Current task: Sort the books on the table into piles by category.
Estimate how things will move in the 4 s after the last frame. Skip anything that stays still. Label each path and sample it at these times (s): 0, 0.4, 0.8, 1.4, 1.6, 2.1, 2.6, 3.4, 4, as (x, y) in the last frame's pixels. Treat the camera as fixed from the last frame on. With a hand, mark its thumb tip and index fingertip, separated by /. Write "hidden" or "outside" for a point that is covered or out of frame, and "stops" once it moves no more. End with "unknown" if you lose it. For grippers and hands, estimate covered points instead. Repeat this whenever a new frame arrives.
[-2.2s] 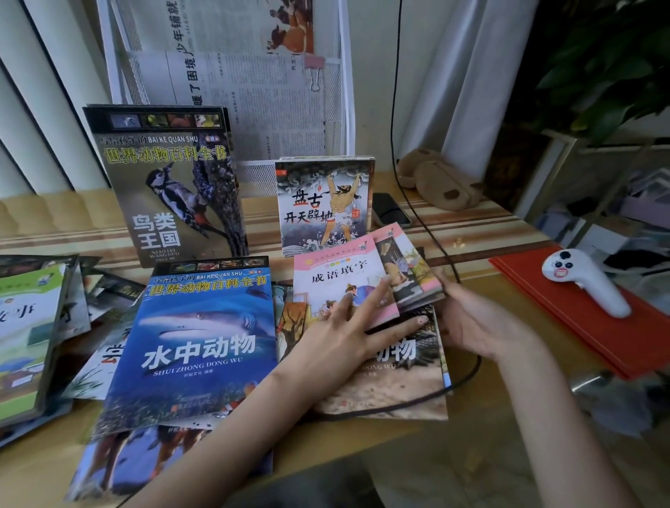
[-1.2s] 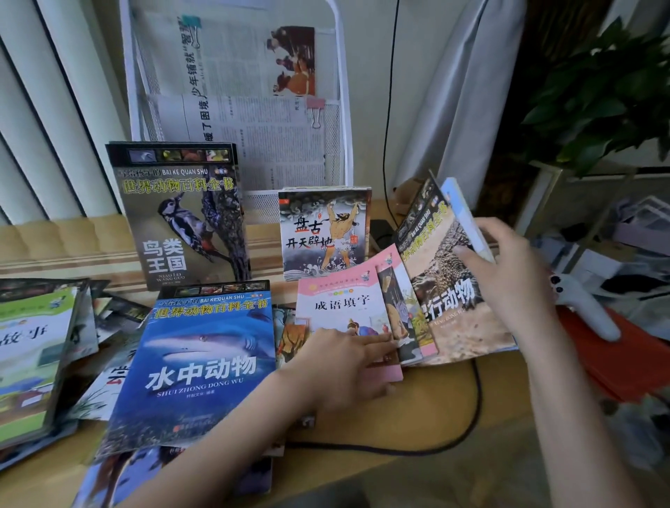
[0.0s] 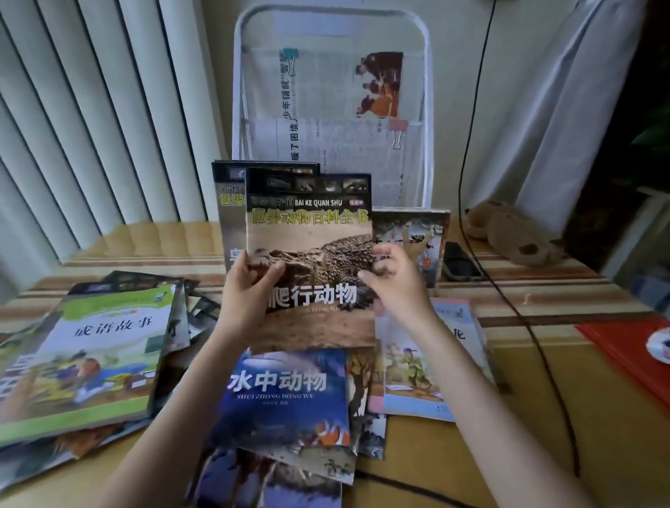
reptile encyclopedia with crocodile cover: (311, 262) (267, 230) stops
pink idiom crossword book (成语填字): hidden (373, 309) (373, 309) (387, 345) (404, 327) (453, 277) (436, 314) (421, 355) (463, 314)
light blue idiom chain book (成语接龙): (434, 358) (434, 358) (434, 358) (440, 356) (419, 346) (404, 308) (396, 330) (414, 365) (464, 331)
gray Yue Fei picture book (岳母刺字): hidden hidden hidden hidden hidden (477, 294) (508, 296) (406, 253) (406, 253)
left hand: (282, 261)/(275, 256) (244, 239)/(208, 208) (237, 258)/(208, 214) (395, 316)/(390, 312) (408, 319)/(392, 299) (381, 296)/(379, 270) (375, 303)/(366, 286) (396, 330)/(382, 311) (449, 306)/(414, 268)
right hand: (356, 270)/(365, 251) (309, 246)/(313, 230) (320, 248)/(326, 241) (429, 330)/(468, 306) (413, 319)/(441, 290) (464, 292)/(449, 299) (552, 285)/(544, 299) (442, 294)/(467, 295) (495, 272)/(536, 238)

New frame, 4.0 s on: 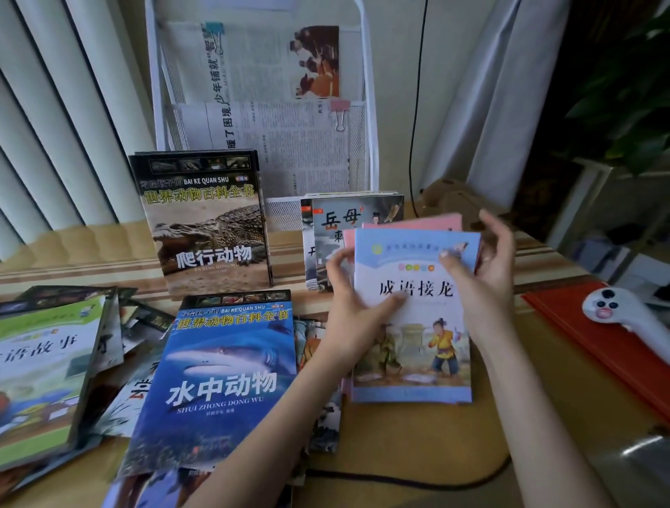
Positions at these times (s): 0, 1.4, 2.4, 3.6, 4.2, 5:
light blue idiom chain book (成语接龙): (414, 314) (421, 362) (429, 353) stops
blue aquatic animals encyclopedia with shark cover: (222, 377) (222, 377) (191, 214) (200, 223) stops
bunch of picture books with Shennong cover (神农尝百草): hidden hidden (197, 384) (221, 390) (199, 349) (234, 320)
land animals encyclopedia with camel cover: (194, 492) (194, 492) (194, 492) (194, 492) (194, 492) (232, 277)
left hand: (397, 291)/(360, 256) (394, 340)/(356, 303) (141, 224)/(116, 188) (192, 345)/(169, 326) (159, 302)/(159, 288) (144, 260)/(185, 272)
right hand: (440, 253)/(476, 215) (428, 317)/(447, 291) (237, 222)/(268, 183) (290, 348)/(301, 320) (277, 314)/(309, 269) (267, 295)/(296, 252)

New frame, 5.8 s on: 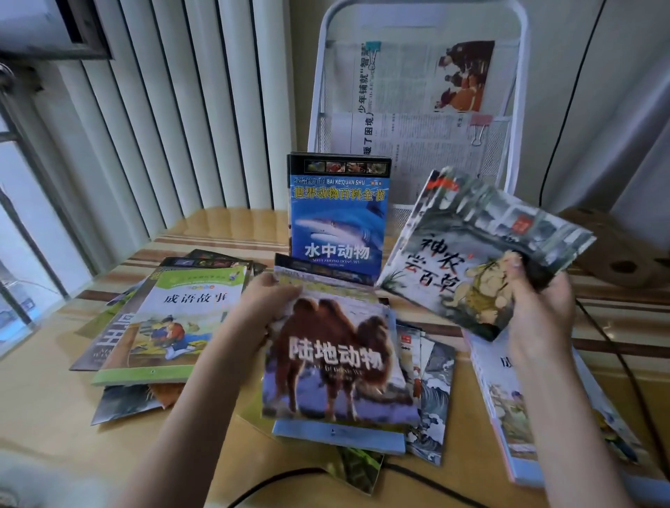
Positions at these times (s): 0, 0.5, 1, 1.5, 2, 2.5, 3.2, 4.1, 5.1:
land animals encyclopedia with camel cover: (335, 346) (360, 359) (362, 327) (339, 223) stops
light blue idiom stories book (成语故事): (340, 432) (340, 432) (340, 432) (340, 432) (340, 432) (360, 374) (545, 399) (550, 391) (550, 391)
bunch of picture books with orange carp cover (鲤鱼跳龙门): hidden hidden hidden hidden hidden hidden (331, 351) (360, 368) (367, 342)
left hand: (299, 287)/(293, 291) (335, 307)/(325, 293) (327, 277)/(322, 260) (330, 245)/(284, 207) (307, 288)/(306, 260) (345, 338)/(334, 294) (528, 393)/(478, 336) (338, 333)/(319, 310) (324, 288)/(333, 295)
right hand: (507, 254)/(519, 251) (506, 261)/(535, 255) (400, 301)/(401, 301) (364, 241)/(382, 223) (369, 295)/(383, 280) (396, 350)/(408, 326) (550, 371)/(559, 348) (387, 345)/(412, 317) (401, 347)/(407, 334)

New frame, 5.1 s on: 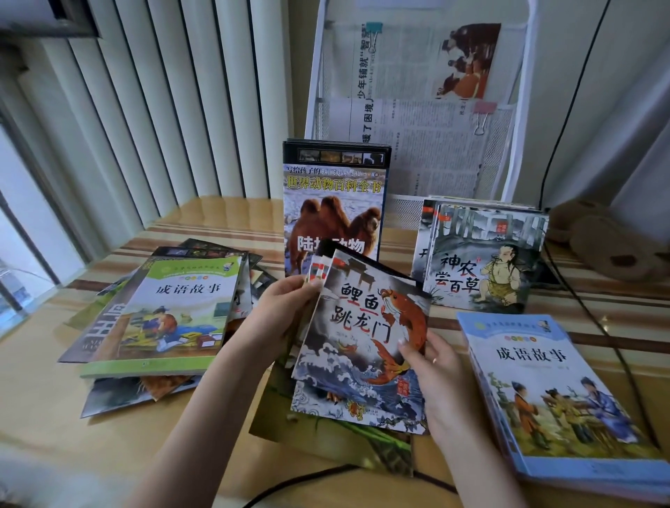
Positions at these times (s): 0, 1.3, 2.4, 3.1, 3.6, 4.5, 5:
bunch of picture books with orange carp cover (鲤鱼跳龙门): (364, 335) (396, 258) (476, 257) stops
green insect encyclopedia: (325, 419) (325, 419) (325, 419) (325, 419) (325, 419) (324, 276) (336, 190)
left hand: (320, 280)/(329, 288) (369, 278)/(345, 255) (454, 273)/(425, 235) (447, 274)/(421, 249) (392, 279)/(392, 255) (286, 237)/(278, 201) (329, 187)/(303, 154)
right hand: (398, 340)/(404, 327) (424, 270)/(433, 262) (485, 265)/(513, 257) (481, 268)/(517, 258) (483, 262)/(486, 239) (364, 303)/(395, 265) (389, 225)/(384, 213)

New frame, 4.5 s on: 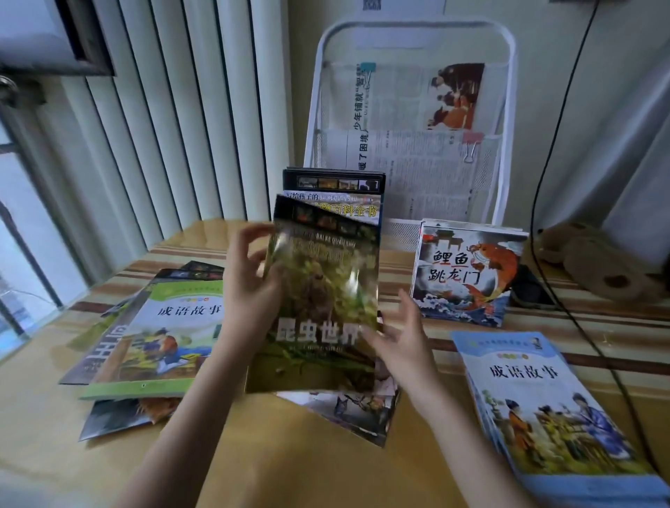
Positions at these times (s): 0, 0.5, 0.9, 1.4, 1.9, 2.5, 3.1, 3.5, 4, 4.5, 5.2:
light blue idiom stories book (成语故事): (542, 408) (542, 408) (542, 408) (542, 408) (542, 408) (542, 408) (542, 408) (535, 411) (371, 388) (362, 449) (362, 449)
green insect encyclopedia: (319, 299) (333, 217) (329, 228) (335, 236) stops
bunch of picture books with purple cowherd cover (牛郎织女): (351, 406) (351, 406) (351, 406) (341, 380) (350, 386) (475, 274) (467, 277) stops
green idiom stories book (成语故事): (167, 335) (167, 335) (167, 335) (167, 335) (167, 335) (167, 335) (167, 335) (167, 335) (167, 335) (188, 335) (361, 359)
left hand: (285, 260)/(277, 227) (326, 212)/(302, 182) (335, 266)/(299, 215) (323, 320)/(313, 295) (334, 348)/(327, 344) (455, 288)/(402, 252) (445, 331)/(418, 295) (496, 368)/(451, 333) (341, 354)/(354, 331) (176, 321)/(146, 321) (309, 351)/(317, 322)
right hand: (360, 324)/(390, 287) (385, 247)/(380, 236) (336, 304)/(336, 292) (347, 323)/(355, 303) (368, 342)/(391, 320) (477, 286)/(530, 272) (507, 308)/(559, 288) (514, 345)/(545, 343) (379, 348)/(411, 321) (215, 335)/(233, 329) (387, 341)/(402, 344)

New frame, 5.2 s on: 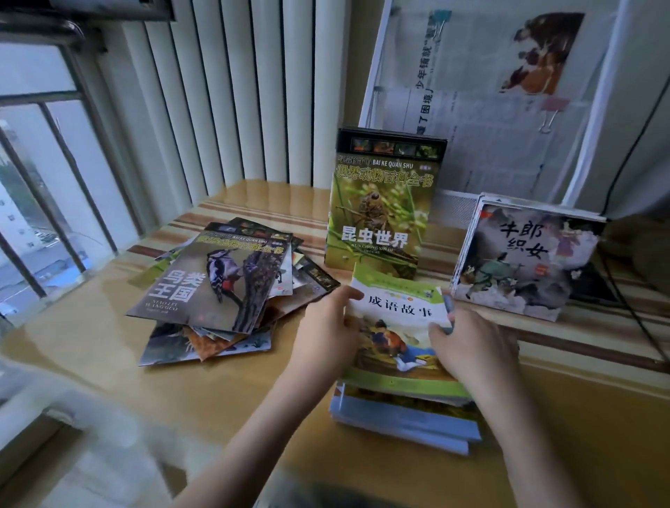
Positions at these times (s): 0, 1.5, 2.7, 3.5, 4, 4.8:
green idiom stories book (成语故事): (401, 330) (408, 347) stops
bird encyclopedia with woodpecker cover: (215, 278) (320, 179) (383, 201) stops
bunch of picture books with Mulan cover (木兰从军): (283, 274) (283, 274) (256, 267) (261, 279) (345, 264) (501, 244)
left hand: (351, 315)/(361, 288) (276, 229)/(267, 184) (246, 243)/(226, 235) (235, 265)/(228, 275) (288, 255)/(292, 235) (436, 269)/(433, 241)
right hand: (432, 316)/(446, 321) (365, 208)/(377, 206) (306, 259)/(318, 276) (294, 275)/(292, 275) (375, 262)/(377, 250) (519, 272)/(566, 247)

